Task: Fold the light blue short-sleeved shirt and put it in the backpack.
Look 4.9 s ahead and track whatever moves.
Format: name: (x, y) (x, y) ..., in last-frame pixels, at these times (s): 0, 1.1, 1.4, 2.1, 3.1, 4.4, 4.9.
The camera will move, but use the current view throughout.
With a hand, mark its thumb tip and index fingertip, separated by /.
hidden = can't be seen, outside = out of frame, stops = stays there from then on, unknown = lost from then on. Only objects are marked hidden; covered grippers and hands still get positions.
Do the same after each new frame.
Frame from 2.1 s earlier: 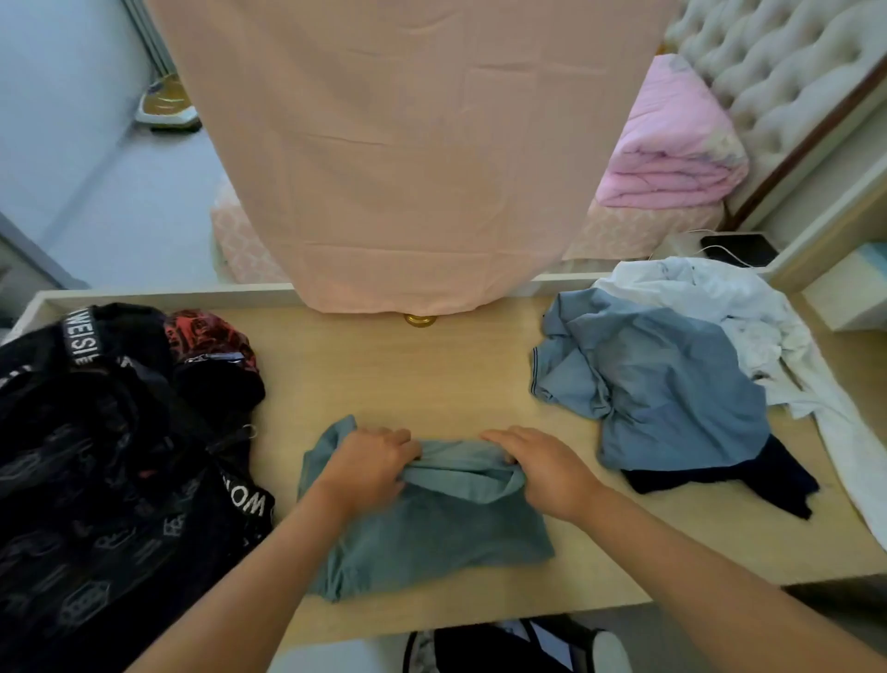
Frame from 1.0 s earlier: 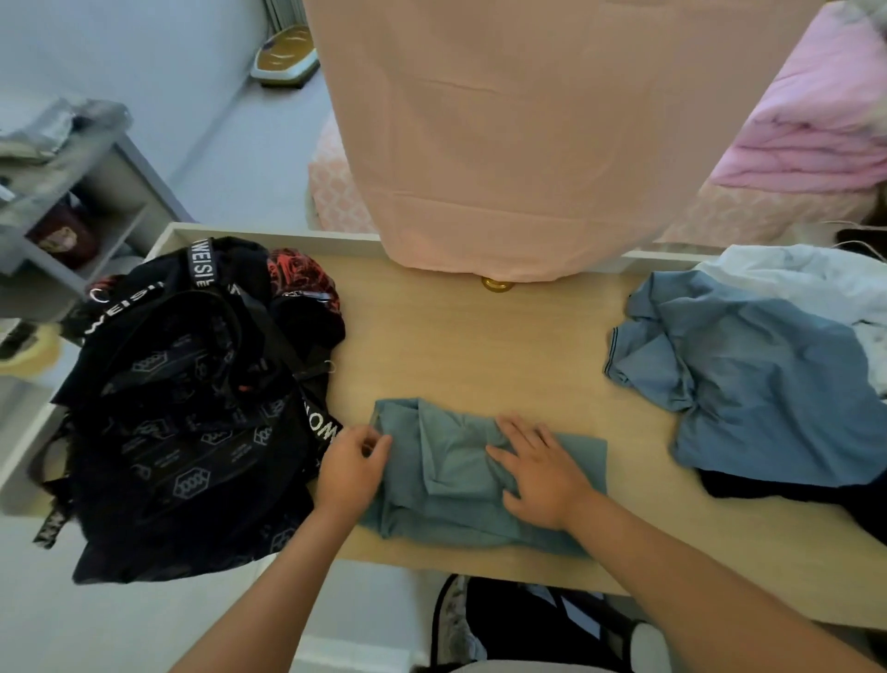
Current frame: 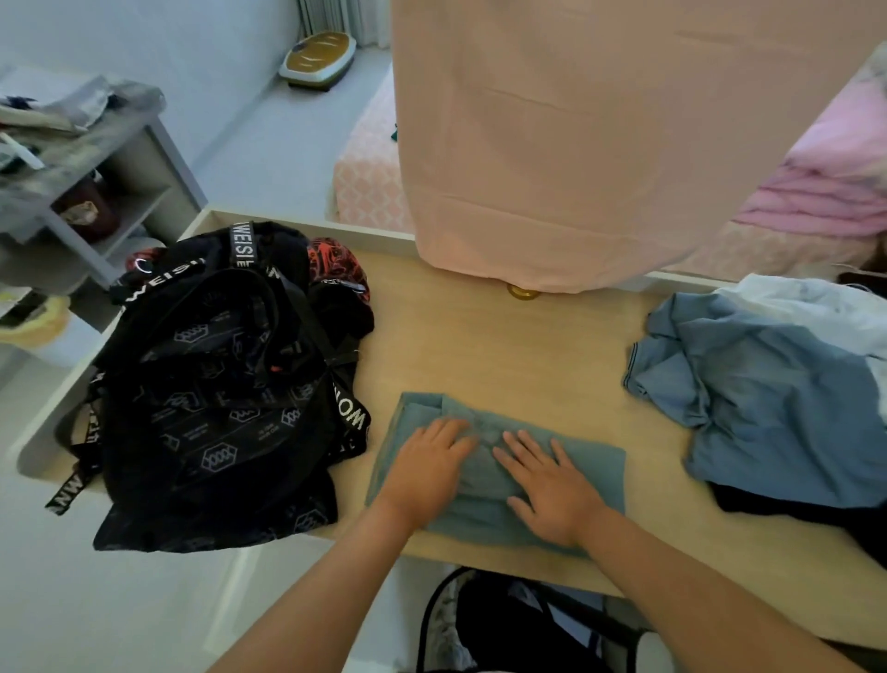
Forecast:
gray-green short-sleeved shirt: (492, 475) (521, 402) (519, 403) (532, 413) (531, 404) (512, 428) (493, 444)
left hand: (454, 460)/(473, 440) (500, 435)/(491, 413) (505, 492)/(496, 449) (515, 431)/(515, 416) (506, 445)/(510, 407) (503, 416)/(467, 388) (464, 411)/(474, 394)
right hand: (508, 494)/(496, 443) (548, 457)/(547, 422) (551, 512)/(533, 444) (579, 433)/(578, 428) (561, 454)/(553, 414) (533, 418)/(531, 389) (500, 437)/(484, 374)

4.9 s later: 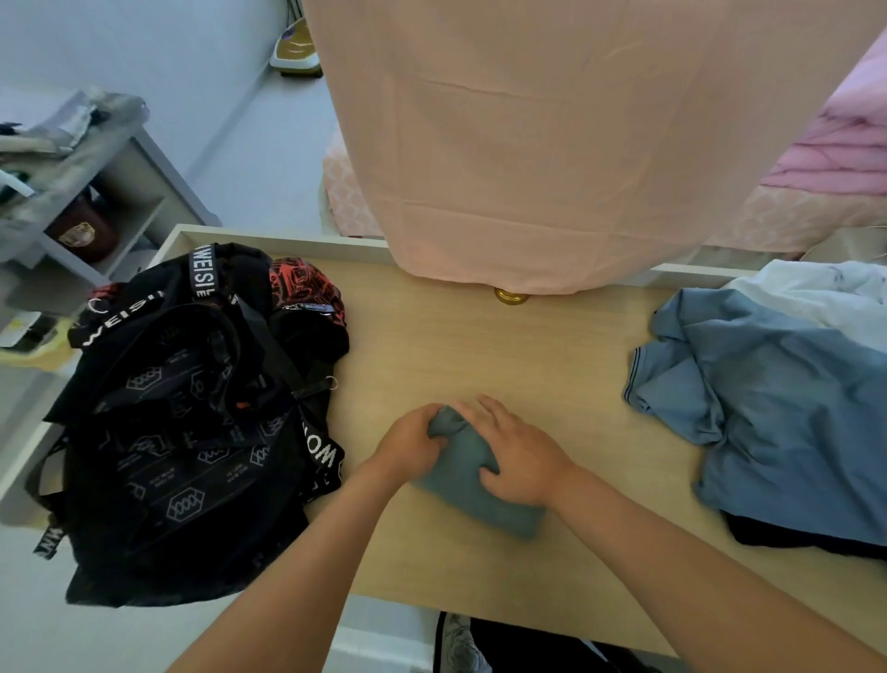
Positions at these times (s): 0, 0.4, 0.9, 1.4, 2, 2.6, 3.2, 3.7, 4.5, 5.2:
gray-green short-sleeved shirt: (474, 476) (430, 463) (430, 460) (430, 460) (440, 461) (462, 464) (297, 457) (277, 460) (277, 460) (262, 381)
black backpack with white lettering: (194, 423) (194, 423) (192, 431) (213, 424) (223, 425) (246, 428) (233, 421) (234, 424) (230, 411) (232, 422)
left hand: (441, 441)/(452, 420) (412, 435)/(399, 403) (264, 423)/(258, 386) (199, 481)/(209, 458) (369, 432)/(376, 413) (460, 457)/(443, 428) (188, 432)/(181, 380) (161, 396)/(164, 390) (224, 307)/(216, 324) (214, 295)/(216, 304)
right hand: (478, 472)/(459, 401) (426, 449)/(429, 401) (307, 441)/(296, 399) (285, 456)/(267, 424) (427, 430)/(440, 376) (460, 450)/(475, 375) (261, 444)/(263, 413) (245, 413)/(244, 354) (270, 360)/(253, 314) (244, 423)/(274, 346)

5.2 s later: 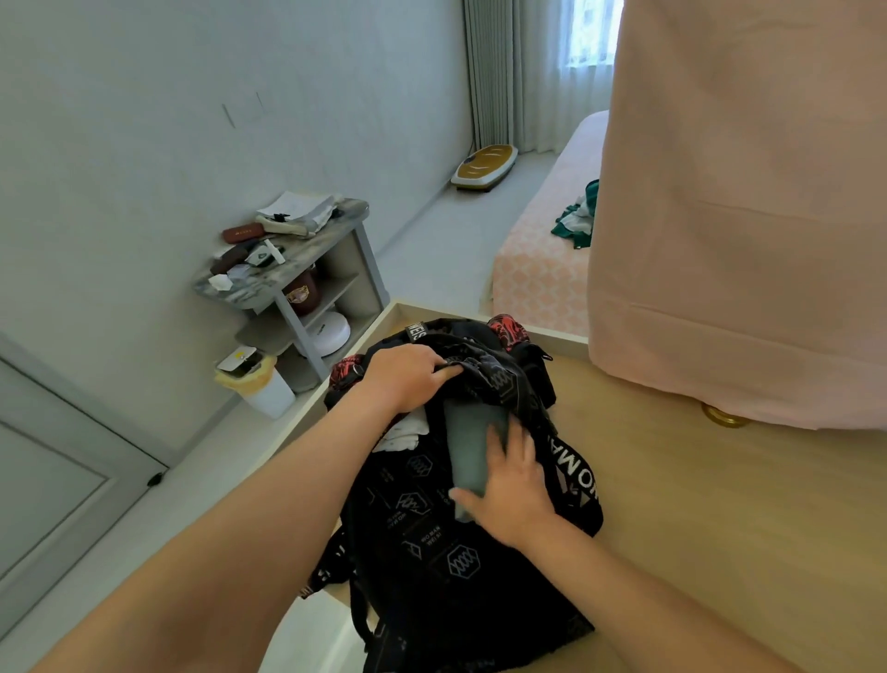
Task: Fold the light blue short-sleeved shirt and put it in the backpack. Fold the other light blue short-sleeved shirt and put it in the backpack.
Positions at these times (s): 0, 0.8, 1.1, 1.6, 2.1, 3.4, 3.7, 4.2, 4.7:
gray-green short-sleeved shirt: (474, 451) (445, 423) (455, 415) (447, 403) hidden hidden hidden hidden hidden
black backpack with white lettering: (450, 486) (453, 474) (448, 469) (448, 473) (446, 472) (455, 456) stops
light blue polo shirt: outside outside outside outside outside outside outside outside (821, 628)
left hand: (460, 364)/(450, 371) (457, 357)/(455, 365) (454, 352)/(449, 365) (453, 352)/(445, 369) (525, 375)/(516, 352) outside outside outside outside
right hand: (453, 488)/(489, 420) (466, 454)/(447, 407) (444, 490)/(437, 446) (433, 454)/(442, 401) (535, 454)/(530, 440) outside outside outside outside

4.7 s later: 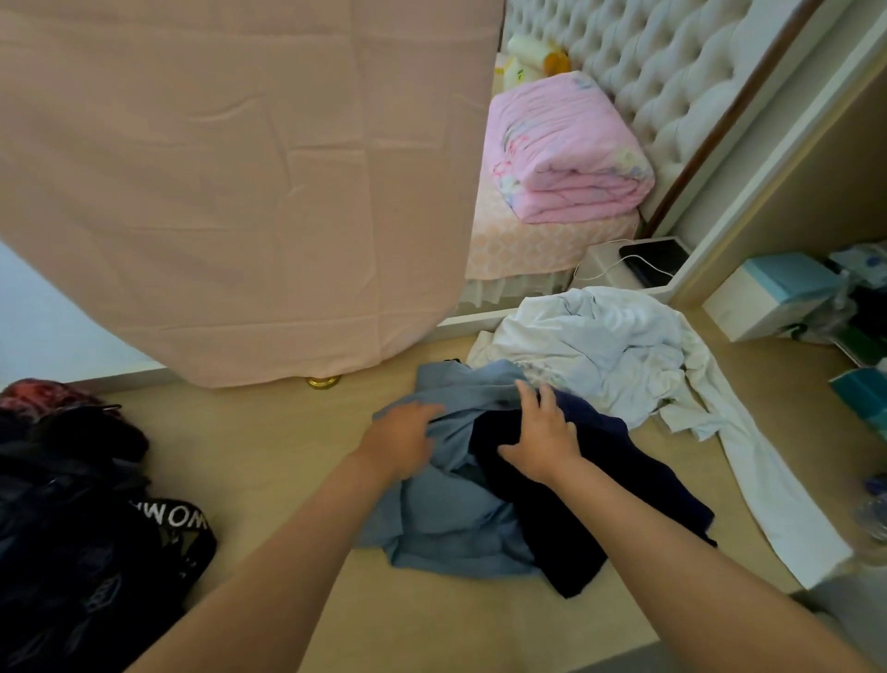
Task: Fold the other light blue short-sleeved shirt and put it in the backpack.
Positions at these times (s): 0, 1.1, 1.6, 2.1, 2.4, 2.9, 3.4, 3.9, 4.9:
light blue polo shirt: (443, 486) (419, 488) (339, 502) (336, 537) (339, 534) (351, 569) (364, 600) outside hidden
dark navy garment: (575, 486) (579, 435) stops
left hand: (428, 436)/(444, 405) (405, 496)/(409, 486) (368, 508)/(375, 453) (392, 518)/(398, 469) (353, 549)/(354, 497) (366, 506)/(366, 466) (350, 478)/(365, 412) (205, 501)/(186, 455) unknown
right hand: (500, 447)/(521, 385) (523, 455)/(508, 422) (458, 485)/(434, 440) (429, 493)/(422, 488) (447, 500)/(469, 474) (427, 500)/(439, 485) (373, 477)/(369, 447) (225, 421)/(263, 441) unknown

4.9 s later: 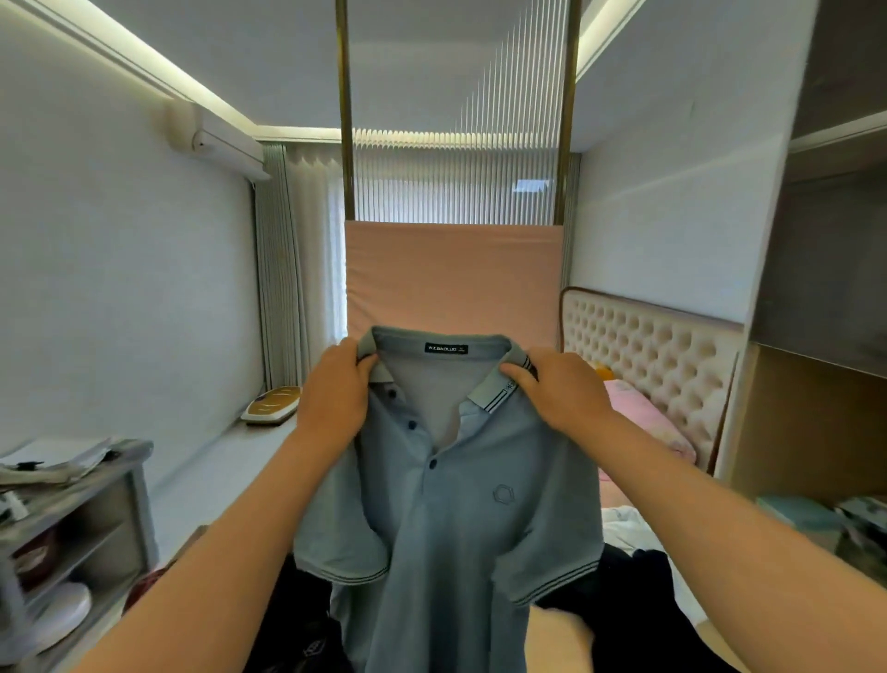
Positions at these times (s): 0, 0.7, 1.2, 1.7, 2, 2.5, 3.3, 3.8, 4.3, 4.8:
light blue polo shirt: (443, 527) (478, 585) (469, 609) (468, 645) (474, 630) (481, 670) (455, 632) (466, 665) (467, 641) (483, 606)
left hand: (372, 351)/(364, 368) (404, 454)/(406, 462) (407, 511)/(407, 520) (484, 601)/(483, 580) (507, 638)/(499, 596) (403, 599)/(398, 588) (348, 564)/(353, 545) (430, 646)/(419, 614) (519, 620)/(523, 592) (529, 571)/(529, 572)
right hand: (503, 363)/(524, 380) (528, 454)/(533, 460) (500, 514)/(512, 528) (535, 596)/(542, 585) (565, 573)/(564, 570) (458, 610)/(438, 584) (423, 626)/(415, 595) (478, 623)/(482, 593) (556, 578)/(565, 577) (557, 532)/(557, 537)

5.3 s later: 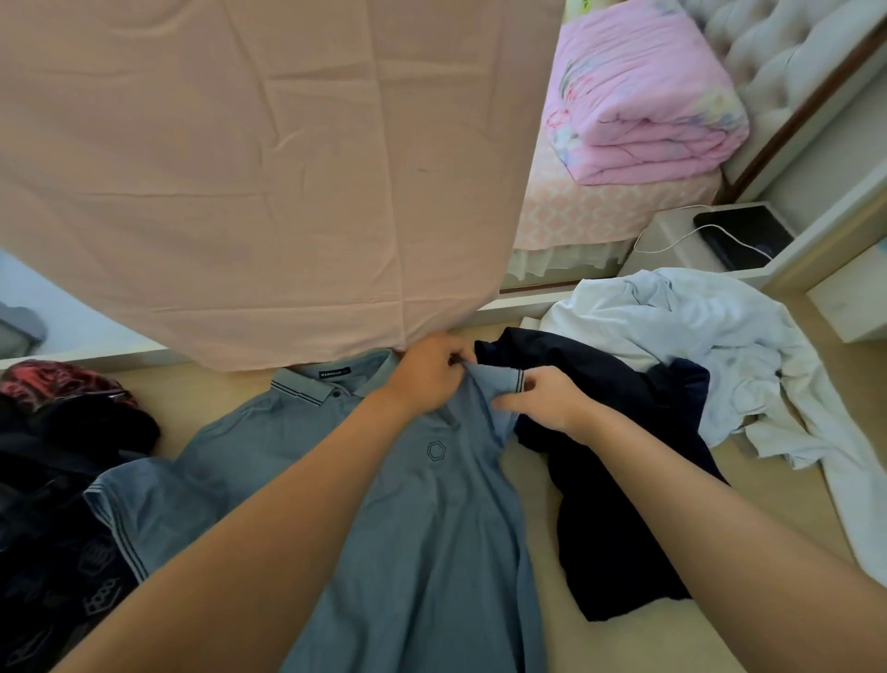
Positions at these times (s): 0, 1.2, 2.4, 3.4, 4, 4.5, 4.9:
light blue polo shirt: (374, 534) (371, 539) (325, 562) (331, 558) (353, 549) (349, 549) (363, 562)
left hand: (453, 365)/(469, 365) (458, 387)/(449, 371) (129, 519)/(129, 503) (253, 556)/(241, 543) (226, 573)/(222, 569) (230, 555)/(235, 526) (237, 584)/(247, 546)
right hand: (493, 403)/(508, 407) (482, 483)/(502, 466) (222, 467)/(194, 450) (281, 437)/(259, 465) (213, 461)/(220, 469) (253, 474)/(232, 445) (289, 508)/(275, 462)

